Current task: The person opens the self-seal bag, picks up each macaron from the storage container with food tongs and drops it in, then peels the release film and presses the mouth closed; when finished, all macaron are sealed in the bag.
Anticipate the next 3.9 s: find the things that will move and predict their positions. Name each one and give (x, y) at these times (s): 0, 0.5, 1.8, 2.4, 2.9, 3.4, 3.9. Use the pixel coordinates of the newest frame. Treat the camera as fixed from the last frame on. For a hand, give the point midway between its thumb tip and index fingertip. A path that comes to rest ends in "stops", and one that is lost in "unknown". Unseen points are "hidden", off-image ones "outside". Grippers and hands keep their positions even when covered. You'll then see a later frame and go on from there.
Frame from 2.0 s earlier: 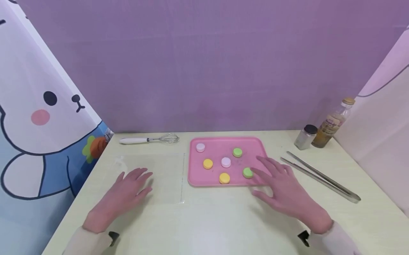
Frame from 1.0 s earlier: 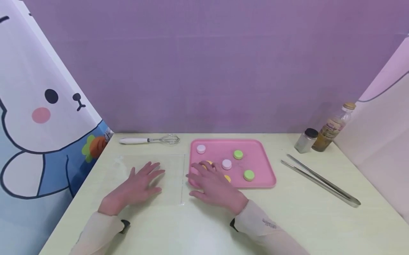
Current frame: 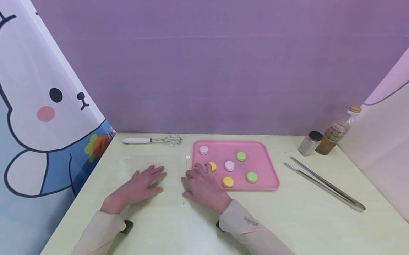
left hand: (163, 181) (161, 180) (152, 171) stops
right hand: (183, 191) (181, 189) (182, 190) (183, 187) (197, 183) (235, 194) (286, 207)

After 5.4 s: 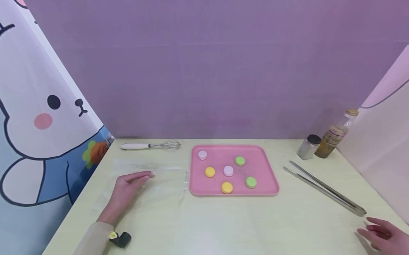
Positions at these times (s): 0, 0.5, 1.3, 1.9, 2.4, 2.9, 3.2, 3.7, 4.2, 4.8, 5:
metal food tongs: (327, 189) (327, 189) (326, 188) (324, 186) (322, 185) (323, 185) (323, 185) (320, 183) (318, 183) (308, 189) (301, 193)

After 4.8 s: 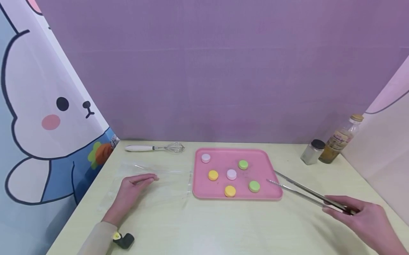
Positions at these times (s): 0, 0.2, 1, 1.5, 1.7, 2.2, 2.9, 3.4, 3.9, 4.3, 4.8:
metal food tongs: (312, 194) (305, 198) (293, 199) (289, 198) (289, 198) (289, 198) (280, 199) (252, 196) (224, 194) (212, 192) (199, 190)
green macaron: (254, 186) (254, 186) (254, 186) (255, 186) (254, 186) (255, 185) (242, 184) (216, 186) (193, 187) (183, 187) (170, 187)
right hand: (324, 204) (318, 208) (305, 209) (300, 208) (300, 208) (302, 208) (292, 208) (264, 205) (237, 201) (224, 198) (210, 195)

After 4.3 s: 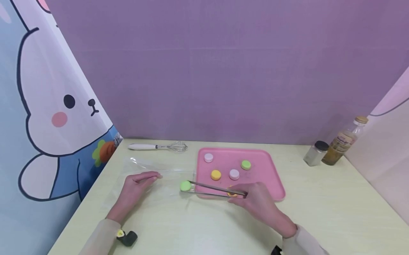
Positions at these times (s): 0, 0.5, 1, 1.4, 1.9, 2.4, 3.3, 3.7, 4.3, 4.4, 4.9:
metal food tongs: (215, 191) (202, 189) (190, 192) (185, 193) (181, 194) (183, 195) (216, 193) (228, 195) (246, 198) (248, 197) (260, 201)
green macaron: (185, 186) (173, 185) (162, 190) (156, 193) (152, 195) stops
right hand: (227, 197) (213, 194) (202, 196) (196, 196) (192, 197) (195, 198) (226, 199) (239, 202) (255, 205) (258, 206) (269, 208)

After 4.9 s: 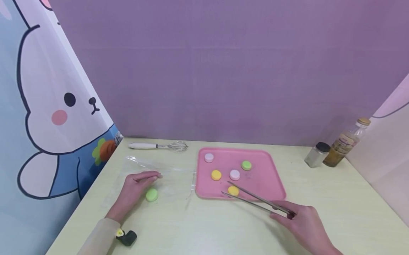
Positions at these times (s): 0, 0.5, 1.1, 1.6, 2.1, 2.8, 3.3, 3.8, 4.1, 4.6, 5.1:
metal food tongs: (260, 202) (262, 203) (261, 202) (250, 199) (228, 196) (200, 189) (188, 187) (182, 187) (178, 186) (180, 187) (190, 189)
yellow macaron: (233, 191) (233, 190) (232, 189) (220, 187) (198, 186) (174, 184) (164, 183) (159, 182) stops
right hand: (269, 210) (271, 210) (271, 210) (260, 208) (239, 204) (212, 196) (199, 194) (192, 192) (189, 191) (191, 192) (202, 195)

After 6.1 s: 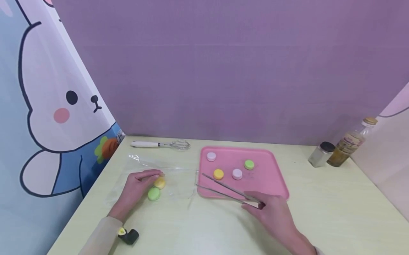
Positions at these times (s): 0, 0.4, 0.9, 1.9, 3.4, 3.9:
metal food tongs: (231, 193) (243, 192) (247, 189) (244, 188) (199, 185) (193, 182)
yellow macaron: (219, 174) (219, 174) (219, 174) (218, 173) (173, 176) (169, 174)
right hand: (242, 202) (254, 202) (257, 198) (254, 197) (208, 192) (200, 188)

